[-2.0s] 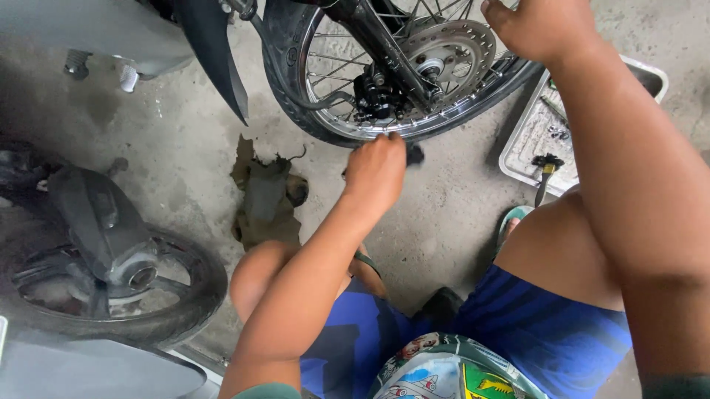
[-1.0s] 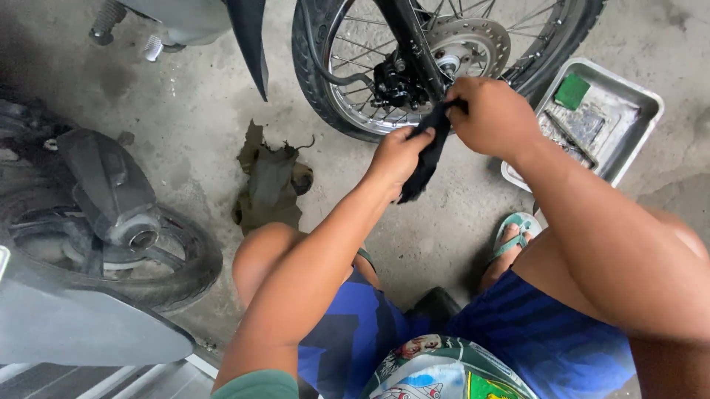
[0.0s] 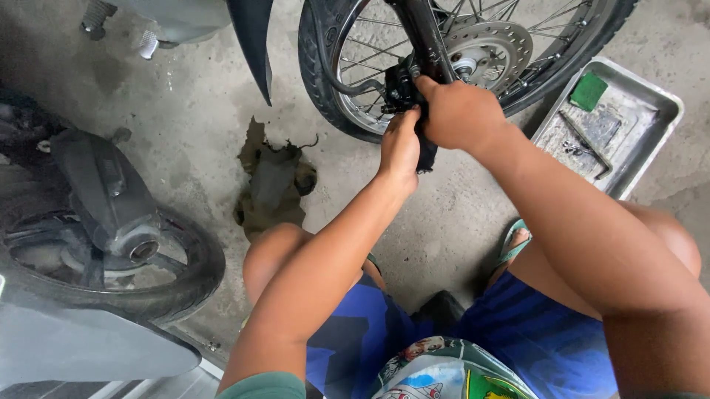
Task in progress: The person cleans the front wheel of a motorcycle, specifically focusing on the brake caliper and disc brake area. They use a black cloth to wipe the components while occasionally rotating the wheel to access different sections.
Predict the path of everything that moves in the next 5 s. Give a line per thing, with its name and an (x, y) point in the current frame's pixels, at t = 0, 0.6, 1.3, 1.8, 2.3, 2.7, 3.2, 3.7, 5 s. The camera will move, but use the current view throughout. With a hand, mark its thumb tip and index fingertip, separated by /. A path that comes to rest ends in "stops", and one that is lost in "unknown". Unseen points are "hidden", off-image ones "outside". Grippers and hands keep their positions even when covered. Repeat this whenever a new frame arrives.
black cloth: (425, 142) (419, 143) (415, 122) (426, 136) (438, 161) (448, 143) (448, 130) (445, 116) (461, 139)
left hand: (426, 104)/(429, 109) (412, 111)/(417, 112) (413, 128)/(419, 126) (427, 128)/(436, 123) (453, 154)/(456, 149) (447, 128)/(450, 124) (450, 112)/(435, 99) (462, 117)/(438, 97) (488, 155)/(461, 117)
right hand: (431, 120)/(423, 86) (421, 129)/(426, 99) (420, 149)/(430, 88) (434, 150)/(431, 97) (453, 162)/(456, 140) (456, 148)/(462, 138) (469, 149)/(463, 138) (483, 131)/(491, 113) (495, 99)/(512, 31)

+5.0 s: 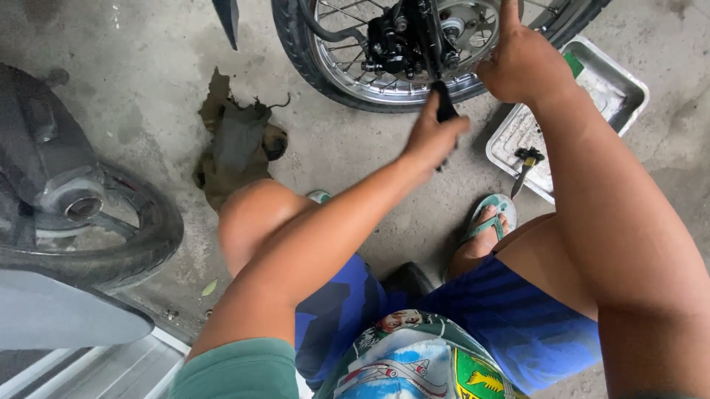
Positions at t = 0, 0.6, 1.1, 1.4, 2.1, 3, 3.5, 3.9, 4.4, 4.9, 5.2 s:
black cloth: (445, 107) (440, 105) (441, 104) (438, 99) (448, 107) (437, 100) (398, 119) (356, 70) (362, 62) (356, 87) (362, 73)
left hand: (471, 126)/(446, 85) (460, 110)/(440, 76) (463, 105)/(421, 68) (464, 113)/(422, 76) (481, 107)/(426, 78) (468, 119)/(422, 76) (393, 103)/(398, 99) (305, 54)/(331, 43) (311, 31)/(347, 27) (307, 61)/(332, 98) (313, 44)/(334, 40)

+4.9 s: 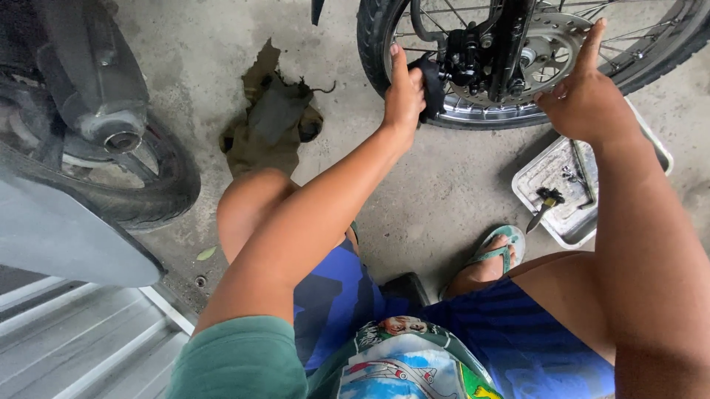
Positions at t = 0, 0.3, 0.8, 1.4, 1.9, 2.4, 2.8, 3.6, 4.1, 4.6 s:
black cloth: (430, 86) (433, 75) (431, 81) (420, 64) (438, 86) (435, 70) (431, 86) (472, 101) (490, 26) (485, 34)
left hand: (393, 48)/(403, 91) (401, 34)/(411, 37) (399, 36)/(409, 38) (387, 28)/(402, 30) (437, 54)/(426, 68) (433, 53)/(439, 43) (436, 55)/(432, 48) (473, 73)/(469, 92) (494, 39)/(489, 32) (508, 62)/(496, 40)

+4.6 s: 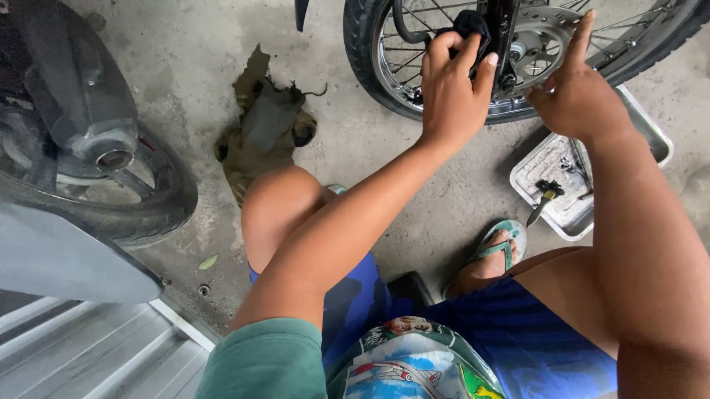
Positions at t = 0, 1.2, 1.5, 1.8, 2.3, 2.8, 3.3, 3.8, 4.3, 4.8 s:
black cloth: (469, 31) (473, 32) (471, 28) (468, 42) (471, 34) (471, 36) (458, 45) (464, 86) (485, 82) (478, 65)
left hand: (493, 58)/(481, 36) (461, 54)/(472, 60) (484, 46)/(479, 33) (480, 44)/(472, 32) (478, 45)/(472, 32) (468, 62)/(471, 69) (471, 58)/(467, 36) (492, 95)/(476, 62) (493, 86)/(476, 55) (507, 82)/(500, 40)

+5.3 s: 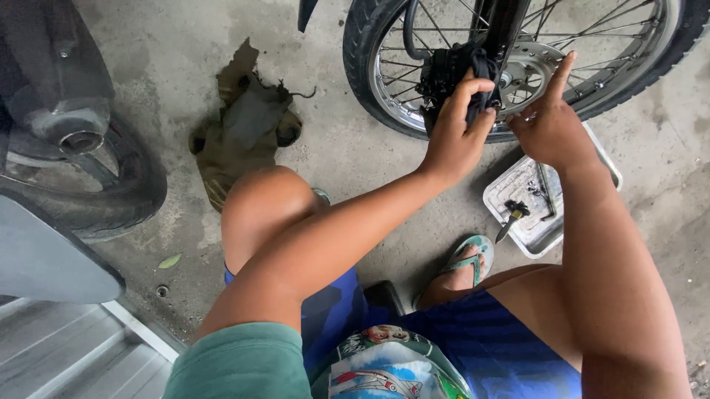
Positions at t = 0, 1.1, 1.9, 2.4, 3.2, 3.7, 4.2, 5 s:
black cloth: (472, 83) (475, 80) (478, 85) (475, 86) (470, 104) (475, 81) (474, 75) (458, 91)
left hand: (490, 111)/(494, 89) (497, 134)/(497, 110) (496, 129)/(495, 107) (499, 117)/(493, 95) (480, 160)/(477, 133) (515, 91)/(489, 76) (521, 144)/(507, 89) (519, 132)/(505, 85)

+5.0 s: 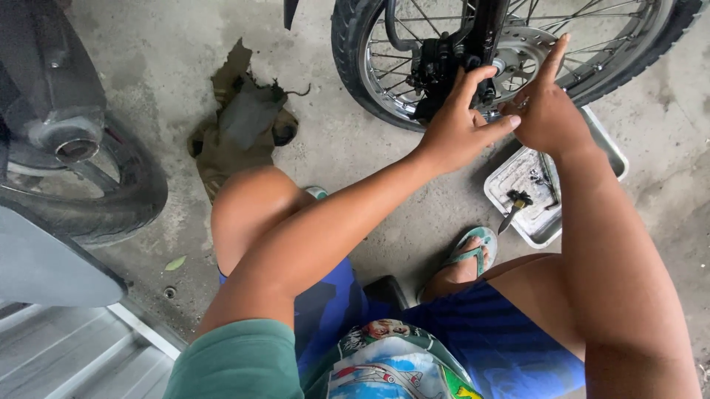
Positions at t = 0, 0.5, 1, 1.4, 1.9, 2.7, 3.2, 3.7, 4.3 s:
black cloth: (449, 80) (468, 72) (469, 70) (464, 73) (461, 77) (471, 87) (462, 135) (465, 91) (458, 88)
left hand: (514, 120)/(498, 72) (505, 144)/(510, 99) (512, 142)/(502, 90) (499, 148)/(493, 93) (507, 141)/(499, 93) (496, 145)/(498, 109) (458, 110)/(446, 112) (467, 51)/(464, 46) (450, 57)/(485, 54)
right hand: (509, 111)/(565, 38) (505, 110)/(572, 39) (506, 110)/(571, 39) (503, 108)/(572, 40) (505, 109)/(572, 38) (518, 96)/(557, 39) (485, 104)/(502, 114) (484, 91)/(489, 100) (472, 108)/(474, 103)

